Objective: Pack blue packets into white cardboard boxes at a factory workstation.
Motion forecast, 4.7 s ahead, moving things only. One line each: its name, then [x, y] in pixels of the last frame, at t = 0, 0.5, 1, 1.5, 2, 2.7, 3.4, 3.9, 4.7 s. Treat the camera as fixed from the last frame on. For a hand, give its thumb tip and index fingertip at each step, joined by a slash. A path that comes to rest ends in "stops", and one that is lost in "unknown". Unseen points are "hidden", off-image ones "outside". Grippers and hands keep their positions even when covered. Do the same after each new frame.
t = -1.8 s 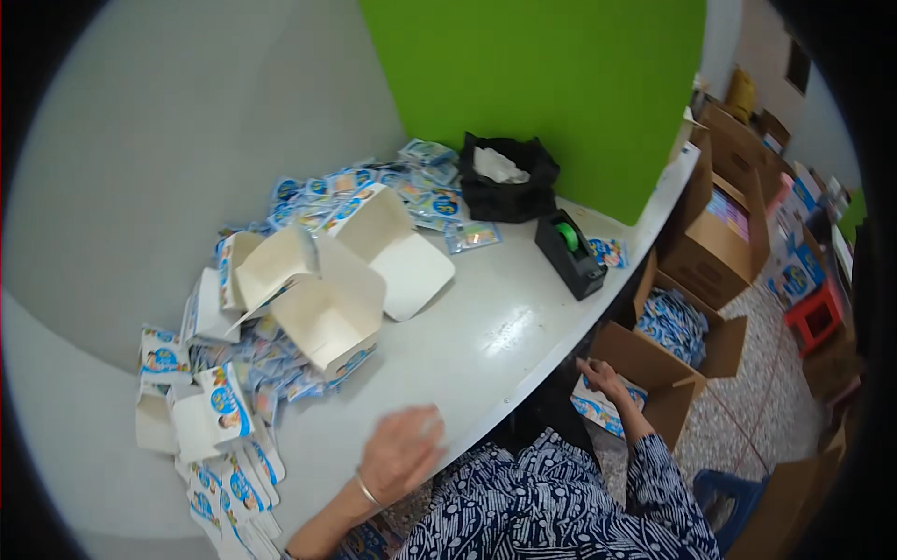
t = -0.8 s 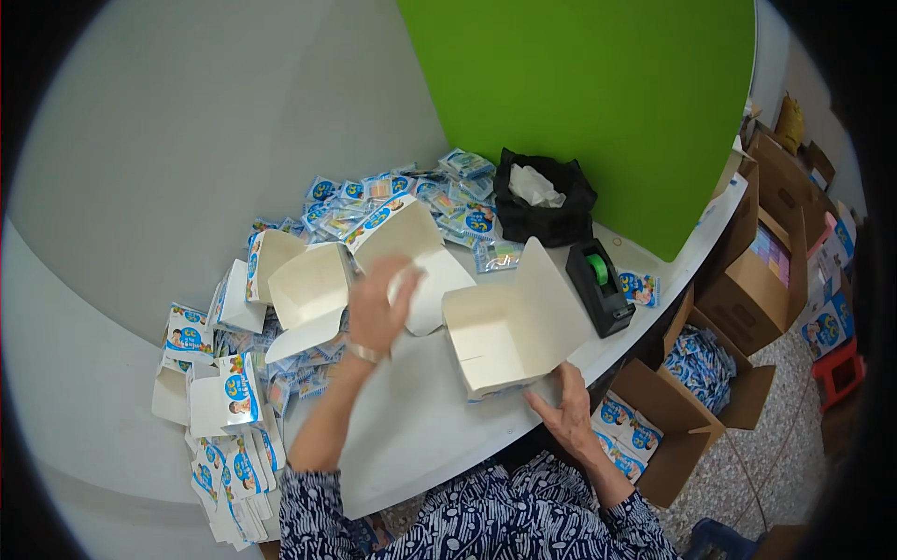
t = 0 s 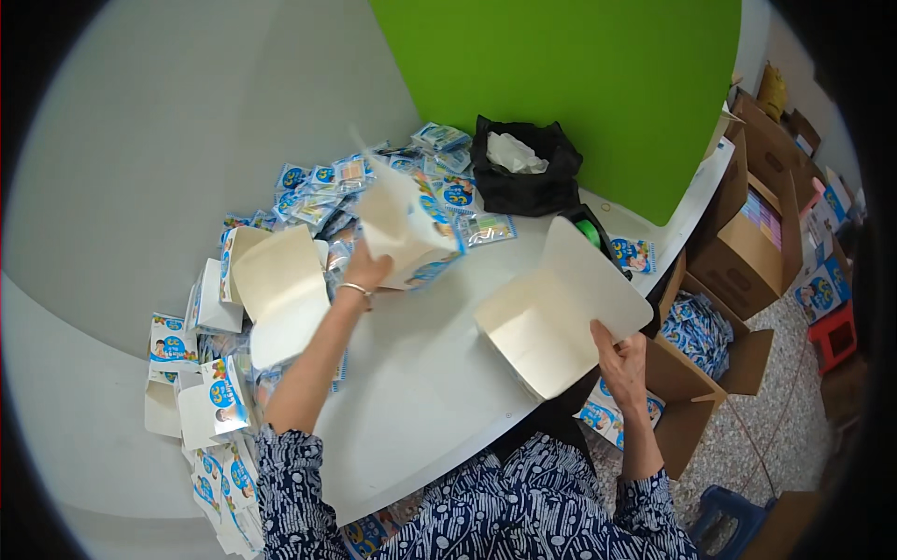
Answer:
white cardboard box: [406, 224] [502, 214] stops
white cardboard box: [285, 290] [298, 300] [234, 261] [183, 310] stops
stack of blue packets: hidden hidden hidden hidden hidden hidden [441, 345] [449, 398] [453, 411]
left hand: [385, 253]/[377, 231] [379, 310]/[373, 280] [191, 267]/[184, 248] [347, 221]/[336, 176] [326, 202]/[330, 173] [376, 348]/[395, 299] [437, 361]/[425, 326] [415, 349]/[402, 337] [418, 374]/[424, 336]
right hand: [593, 327]/[595, 334] [591, 311]/[589, 321] [575, 435]/[582, 422] [468, 420]/[470, 410] [457, 415]/[468, 410] [468, 404]/[473, 388] [460, 376]/[476, 340] [470, 409]/[470, 394] [473, 417]/[471, 401]

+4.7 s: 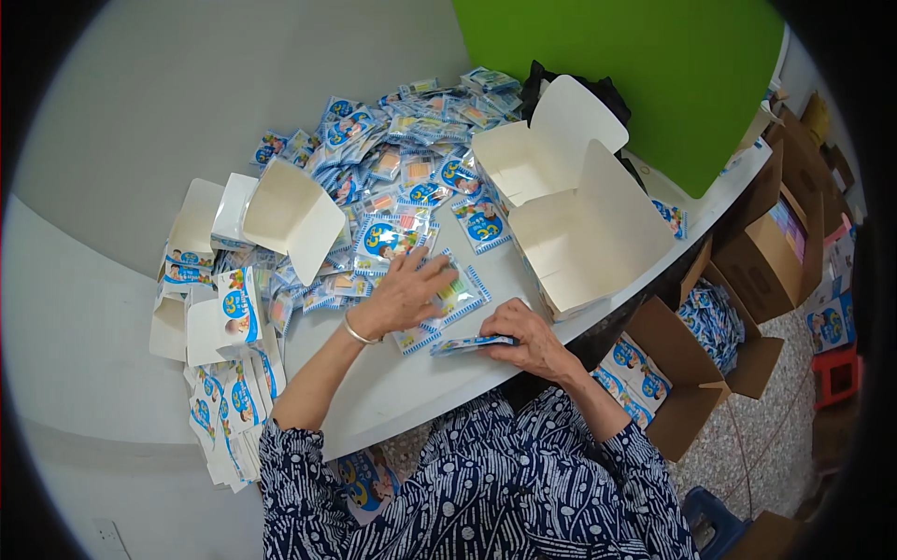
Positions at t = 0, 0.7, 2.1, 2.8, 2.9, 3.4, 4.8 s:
stack of blue packets: [469, 344] [472, 336] [476, 340] [487, 344] [485, 349] [499, 348] [473, 337]
left hand: [436, 304]/[447, 265] [457, 304]/[446, 283] [470, 332]/[468, 306] [482, 371]/[478, 311] [482, 371]/[462, 317] [454, 358]/[444, 318] [455, 328]/[457, 314]
right hand: [489, 354]/[489, 336] [480, 349]/[488, 311] [485, 350]/[498, 288] [501, 368]/[501, 314] [503, 371]/[500, 320] [514, 365]/[504, 333] [483, 363]/[486, 306]

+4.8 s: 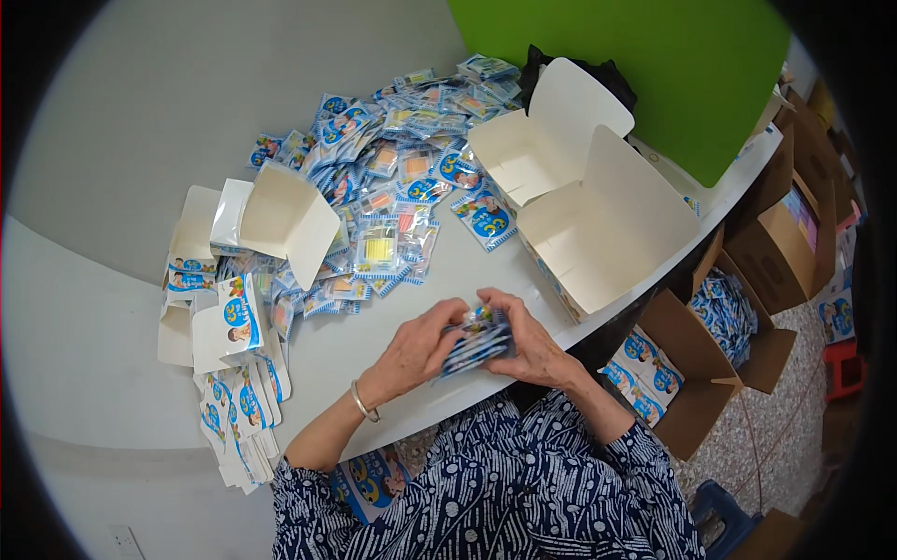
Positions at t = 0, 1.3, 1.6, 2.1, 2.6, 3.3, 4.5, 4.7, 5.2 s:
stack of blue packets: [475, 340] [458, 347] [466, 355] [461, 353] [462, 365] [462, 367] [459, 367] stops
left hand: [456, 332]/[458, 317] [393, 227]/[390, 208] [451, 336]/[457, 315] [376, 286]/[369, 273] [474, 234]/[461, 229] [396, 278]/[391, 249] [405, 218]/[381, 209] [395, 213]/[380, 213] [378, 221]/[381, 206]
right hand: [486, 365]/[489, 307] [484, 369]/[479, 320] [486, 370]/[480, 319] [489, 375]/[477, 310] [490, 382]/[475, 328] stops

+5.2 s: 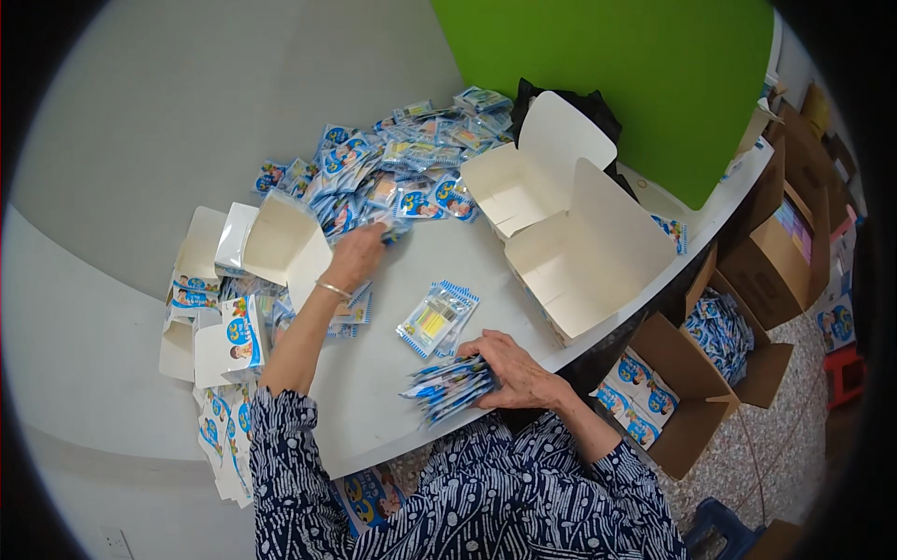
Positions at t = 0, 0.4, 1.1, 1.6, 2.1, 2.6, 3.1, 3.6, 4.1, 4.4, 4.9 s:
stack of blue packets: [450, 386] [452, 383] [453, 384] [453, 383] [451, 384] [452, 379] [455, 383] [453, 369] [455, 367] [466, 368] [474, 362]
left hand: [381, 246]/[384, 232] [368, 263]/[363, 261] [401, 276]/[384, 250] [448, 331]/[428, 279] [433, 315]/[422, 273] [460, 361]/[466, 331] [472, 327]/[455, 298] [387, 346]/[408, 312] [448, 411]/[432, 327] [453, 408]/[456, 332] [470, 398]/[468, 318]
right hand: [480, 403]/[465, 353] [482, 405]/[465, 354] [480, 402]/[468, 353] [482, 403]/[467, 356] [480, 403]/[468, 356] [475, 402]/[476, 324] [477, 404]/[477, 318] [478, 407]/[478, 321] [477, 407]/[483, 322] stops

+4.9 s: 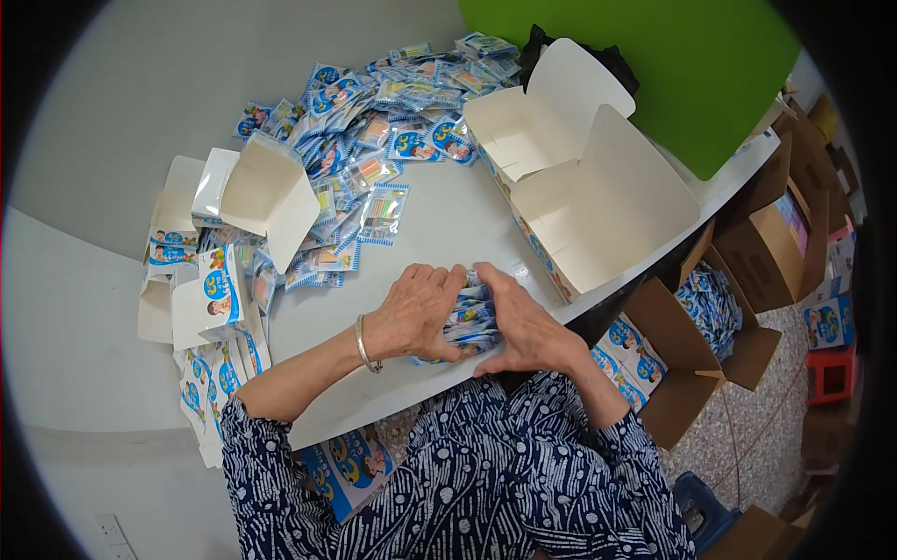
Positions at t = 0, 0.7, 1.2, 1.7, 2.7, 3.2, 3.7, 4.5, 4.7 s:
white cardboard box: [597, 213] [597, 213] [597, 200] [594, 200] [580, 191] [584, 204] stops
stack of blue packets: [467, 318] [488, 245] [581, 245] [580, 243] [555, 221] [564, 232] stops
left hand: [460, 356]/[458, 270] [509, 279]/[474, 202] [586, 272]/[556, 199] [569, 262]/[583, 219] [577, 268]/[590, 233] [412, 220]/[380, 195] [414, 282]/[408, 250] [409, 270]/[402, 247] [348, 233]/[337, 215]
right hand: [477, 363]/[479, 275] [627, 261]/[648, 248] [614, 257]/[634, 246] [613, 258]/[633, 244] [612, 251]/[628, 237] [527, 327]/[546, 294] [463, 295]/[461, 273] [462, 312]/[456, 290] [460, 314]/[453, 294]

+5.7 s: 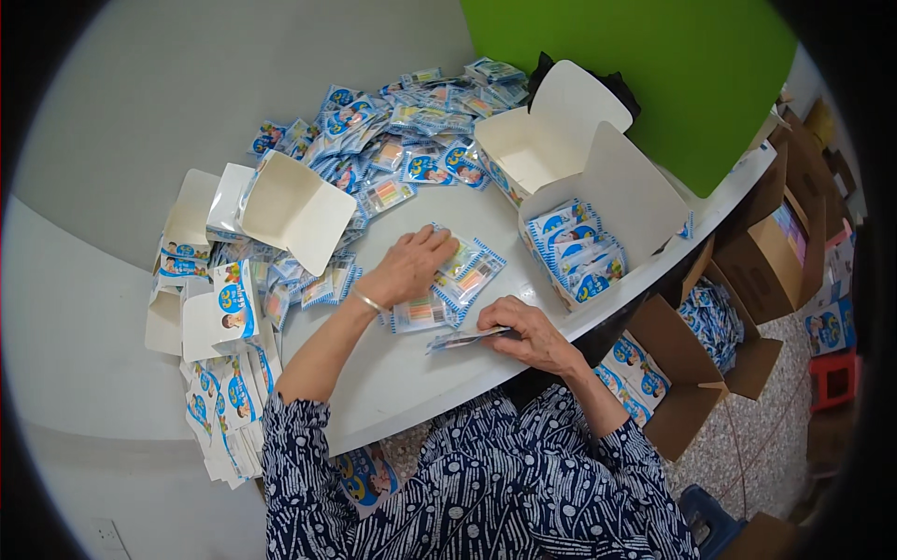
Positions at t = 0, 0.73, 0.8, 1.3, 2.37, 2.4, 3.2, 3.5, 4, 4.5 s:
left hand: [434, 267]/[453, 243] [447, 259]/[450, 246] [452, 272]/[456, 259] [422, 312]/[417, 287] [410, 300]/[399, 277] [409, 302]/[398, 281] [403, 202]/[392, 192] [403, 211]/[394, 190] [449, 319]/[452, 288] [329, 284]/[327, 264]
right hand: [491, 343]/[487, 328] [489, 339]/[495, 315] [492, 338]/[500, 313] [502, 357]/[498, 331] [496, 357]/[494, 329] [496, 356]/[493, 328] [498, 358]/[497, 331] [496, 361]/[497, 331] [497, 368]/[495, 304] [495, 367]/[488, 322]

